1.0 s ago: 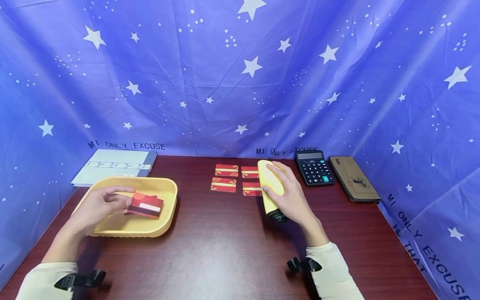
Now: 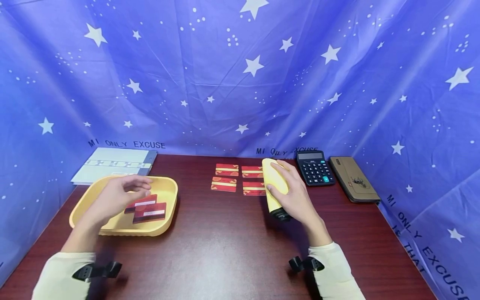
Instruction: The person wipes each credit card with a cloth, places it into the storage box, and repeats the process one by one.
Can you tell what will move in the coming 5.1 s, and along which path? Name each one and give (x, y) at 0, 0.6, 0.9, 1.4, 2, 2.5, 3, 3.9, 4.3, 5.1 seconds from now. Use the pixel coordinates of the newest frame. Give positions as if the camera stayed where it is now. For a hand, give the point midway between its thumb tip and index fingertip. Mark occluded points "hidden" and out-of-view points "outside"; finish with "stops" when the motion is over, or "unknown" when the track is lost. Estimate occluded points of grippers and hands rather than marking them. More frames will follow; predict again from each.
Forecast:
folded yellow cloth: (276, 188) (280, 187) (279, 187) (278, 188) (277, 188) (276, 189) (275, 189) (274, 189) (271, 190) (266, 192)
red credit card: (224, 184) (224, 184) (224, 184) (224, 184) (225, 185) (223, 183) (225, 184) (238, 174) (232, 172) (235, 176)
left hand: (152, 189) (211, 186) (222, 184) (219, 181) (220, 185) (219, 186) (220, 182) (232, 172) (225, 170) (227, 173)
right hand: (273, 176) (276, 174) (275, 174) (275, 175) (273, 176) (272, 177) (272, 177) (271, 177) (267, 178) (262, 180)

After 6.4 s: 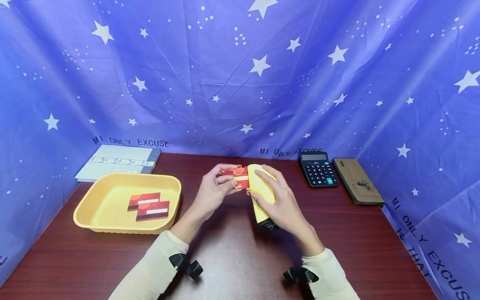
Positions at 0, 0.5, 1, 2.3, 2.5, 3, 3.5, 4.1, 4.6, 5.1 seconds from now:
folded yellow cloth: (263, 195) (256, 200) (257, 197) (274, 191) (274, 191) (274, 190) (273, 190) (273, 190) (272, 191) (268, 192)
red credit card: (243, 178) (238, 181) (238, 180) (239, 171) (239, 171) (239, 169) (235, 168) (236, 172) (238, 175) (241, 176)
left hand: (240, 176) (242, 178) (241, 178) (230, 172) (229, 171) (228, 170) (226, 170) (226, 170) (229, 171) (230, 173)
right hand: (257, 185) (249, 190) (252, 187) (270, 177) unknown

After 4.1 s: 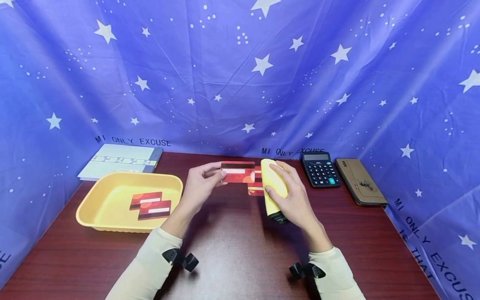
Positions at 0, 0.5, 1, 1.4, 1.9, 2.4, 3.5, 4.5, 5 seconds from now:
folded yellow cloth: (275, 190) (274, 191) (270, 192) (270, 193) (264, 195) (256, 200) (273, 191) (277, 189) (278, 190)
red credit card: (238, 172) (240, 175) (242, 176) (245, 176) (245, 178) (238, 182) (249, 179) (184, 171) (158, 183)
left hand: (228, 170) (231, 171) (232, 173) (236, 174) (241, 176) (244, 178) (239, 176) (171, 165) (147, 179)
right hand: (271, 177) (270, 178) (266, 180) (265, 181) (259, 184) (250, 190) (269, 178) (274, 176) (274, 177)

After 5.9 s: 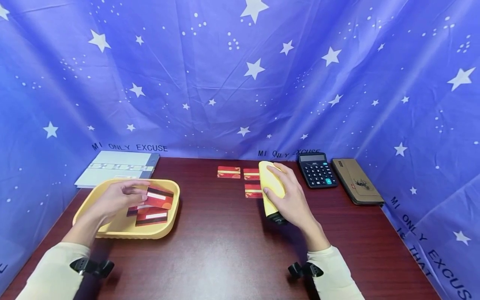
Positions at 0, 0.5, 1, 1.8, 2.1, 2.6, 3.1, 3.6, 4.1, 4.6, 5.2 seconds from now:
folded yellow cloth: (273, 192) (274, 191) (281, 189) (290, 185) (291, 185) (289, 185) (289, 185) (290, 185) (289, 185) (285, 186) (280, 188)
red credit card: (255, 191) (255, 191) (255, 191) (255, 191) (255, 191) (255, 191) (257, 190) (258, 191) (254, 192) (243, 180) (234, 172)
left hand: (150, 192) (150, 191) (185, 184) (243, 195) (247, 193) (252, 190) (253, 192) (252, 194) (249, 192) (242, 181) (232, 175)
right hand: (269, 179) (270, 178) (278, 175) (288, 171) (288, 171) (287, 172) (287, 173) (288, 172) (287, 173) (283, 174) (276, 175)

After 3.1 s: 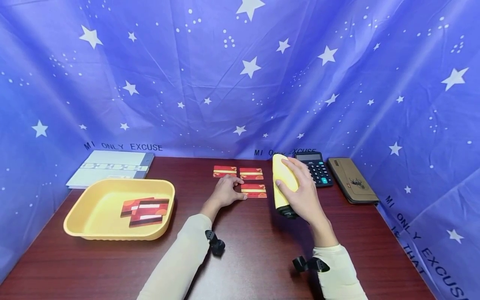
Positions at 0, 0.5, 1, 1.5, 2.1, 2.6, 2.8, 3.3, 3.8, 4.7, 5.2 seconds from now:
folded yellow cloth: (285, 185) (286, 185) (285, 185) (281, 186) (276, 187) (269, 191) (267, 192) (264, 193) (257, 197) (248, 201) (259, 196)
red credit card: (253, 191) (253, 192) (250, 192) (244, 181) (237, 176) (235, 176) (234, 176) (236, 176) (235, 179) (230, 183) (237, 181)
left hand: (249, 191) (248, 194) (245, 192) (238, 181) (228, 175) (226, 174) (226, 175) (228, 175) (233, 177) (236, 181) (236, 180)
right hand: (283, 172) (284, 172) (283, 173) (279, 174) (273, 175) (265, 179) (262, 180) (260, 181) (251, 185) (244, 191) (254, 184)

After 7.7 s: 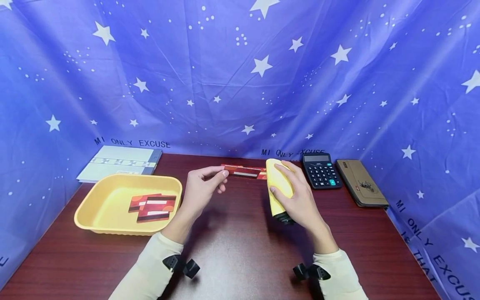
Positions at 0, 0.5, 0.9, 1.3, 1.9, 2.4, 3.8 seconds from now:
folded yellow cloth: (281, 190) (280, 191) (280, 191) (280, 191) (273, 193) (271, 194) (261, 200)
left hand: (231, 172) (230, 172) (230, 171) (231, 170) (233, 172) (237, 174) (244, 179)
right hand: (276, 178) (276, 178) (276, 178) (275, 178) (269, 181) (266, 183) (256, 189)

